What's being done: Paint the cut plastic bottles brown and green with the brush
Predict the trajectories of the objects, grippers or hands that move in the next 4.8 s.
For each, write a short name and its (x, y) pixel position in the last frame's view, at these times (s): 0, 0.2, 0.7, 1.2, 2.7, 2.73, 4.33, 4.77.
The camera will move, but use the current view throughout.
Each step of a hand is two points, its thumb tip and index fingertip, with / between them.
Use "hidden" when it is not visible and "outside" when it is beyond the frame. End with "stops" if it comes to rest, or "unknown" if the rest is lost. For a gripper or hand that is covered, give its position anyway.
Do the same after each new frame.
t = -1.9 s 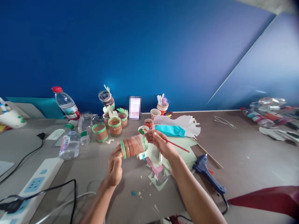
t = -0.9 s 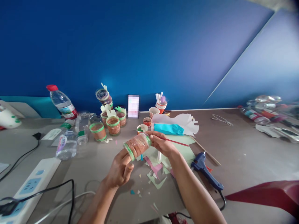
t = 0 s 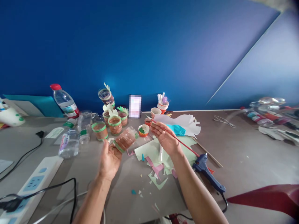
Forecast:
red paintbrush: (172, 135) (171, 136) (174, 132) (169, 139) (166, 139) (166, 139) (170, 135) (168, 135)
left hand: (106, 139)/(118, 137) (108, 139)/(121, 138) (109, 139)/(121, 140) (107, 139)/(118, 138) (103, 140)/(113, 138) (103, 140)/(113, 138) (109, 146)/(115, 140) (130, 158)/(127, 152)
right hand: (161, 131)/(156, 123) (159, 132)/(158, 125) (164, 128)/(160, 130) (159, 132)/(154, 134) (157, 133)/(152, 136) (156, 133)/(151, 136) (161, 129)/(156, 132) (160, 129)/(156, 133)

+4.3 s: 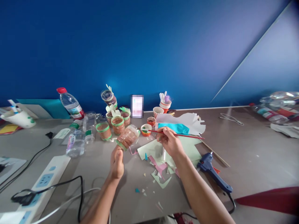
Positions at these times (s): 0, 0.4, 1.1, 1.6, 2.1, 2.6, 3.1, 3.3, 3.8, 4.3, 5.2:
cut plastic bottle painted brown and green: (128, 138) (128, 138) (131, 139) (133, 139) (137, 142) (136, 141) (132, 144) (132, 144) (135, 141) (137, 143) (133, 139)
red paintbrush: (172, 134) (171, 134) (171, 131) (172, 131) (175, 131) (174, 132) (168, 142) (166, 145) (167, 145) (169, 140) (170, 142)
left hand: (113, 145)/(119, 139) (133, 157)/(130, 151) (140, 161)/(138, 145) (142, 160)/(140, 143) (146, 164)/(143, 152) (142, 159)/(142, 143) (117, 141)/(126, 139) (117, 140)/(124, 139) (124, 141)/(129, 139) (124, 138)/(133, 141) (120, 144)/(131, 140)
right hand: (163, 128)/(159, 132) (162, 128)/(158, 132) (164, 127)/(162, 130) (165, 127)/(162, 130) (168, 127)/(165, 129) (166, 126)/(161, 126) (151, 137)/(149, 130) (150, 140)/(147, 131) (150, 137)/(147, 132) (153, 134)/(149, 132) (154, 133)/(150, 132)

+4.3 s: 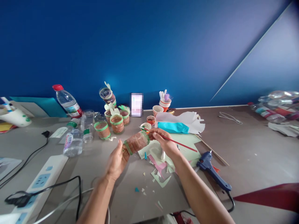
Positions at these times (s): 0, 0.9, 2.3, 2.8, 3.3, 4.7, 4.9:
cut plastic bottle painted brown and green: (136, 142) (132, 138) (138, 140) (140, 142) (143, 144) (130, 137) (130, 137)
red paintbrush: (169, 139) (170, 141) (187, 132) (189, 131) (185, 128) (182, 132) (179, 134)
left hand: (123, 138)/(133, 140) (119, 143)/(130, 139) (146, 160)/(141, 155) (147, 162)/(144, 154) (149, 164)/(148, 154) (117, 146)/(128, 138) (114, 144)/(128, 135)
right hand: (153, 133)/(148, 131) (154, 132)/(150, 131) (169, 127)/(170, 134) (173, 125)/(173, 131) (171, 123)/(170, 130) (167, 127)/(165, 135) (166, 127)/(163, 135)

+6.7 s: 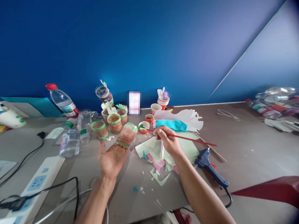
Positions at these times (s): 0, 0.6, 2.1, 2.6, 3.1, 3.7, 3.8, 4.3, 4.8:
red paintbrush: (177, 137) (175, 137) (178, 138) (174, 138) (174, 137) (179, 133) (178, 133) stops
left hand: (103, 139)/(121, 131) (105, 139)/(125, 132) (114, 143)/(122, 137) unknown
right hand: (158, 130)/(155, 136) (157, 131)/(153, 136) (156, 132)/(153, 136) (156, 133)/(152, 136) (156, 132)/(153, 134) (160, 128)/(158, 132) (162, 128)/(159, 132) stops

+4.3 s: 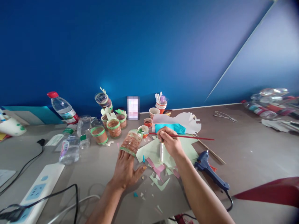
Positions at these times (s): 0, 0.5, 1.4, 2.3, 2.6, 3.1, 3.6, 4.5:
cut plastic bottle painted brown and green: (131, 142) (130, 142) (135, 144) (132, 145) (134, 144) (128, 144) (123, 146) (129, 158)
red paintbrush: (176, 136) (176, 135) (176, 136) (174, 143) (170, 142) (175, 140) (176, 141) (171, 132)
left hand: (144, 165)/(139, 144) (142, 162)/(137, 143) (143, 167)/(142, 145) (112, 143)/(125, 144) (115, 145)/(130, 144) (106, 145)/(123, 142) (103, 143)/(116, 141) (110, 145)/(114, 147)
right hand: (161, 131)/(160, 135) (160, 131)/(160, 136) (162, 127)/(156, 126) (153, 133)/(149, 133) (151, 134)/(147, 135) (156, 131)/(151, 132) (156, 131)/(152, 133) (166, 127)/(163, 134)

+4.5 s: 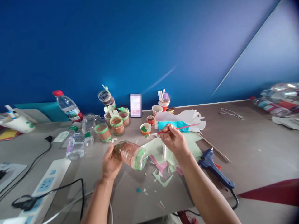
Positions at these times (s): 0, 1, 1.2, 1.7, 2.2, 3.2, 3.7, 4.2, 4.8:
cut plastic bottle painted brown and green: (132, 155) (129, 161) (129, 161) (129, 162) (128, 160) (126, 158) (125, 157) (125, 155) (122, 155)
red paintbrush: (174, 129) (169, 135) (168, 137) (169, 138) (168, 137) (165, 138) (166, 136) (168, 135) (164, 137)
left hand: (113, 142)/(117, 144) (104, 142)/(123, 145) stops
right hand: (169, 124)/(165, 131) (165, 132)/(161, 142) (165, 134)/(161, 144) (165, 135)/(162, 145) (165, 136)/(161, 144) (163, 135)/(158, 143) (163, 134)/(158, 142) (166, 132)/(161, 140) (160, 135)/(155, 142)

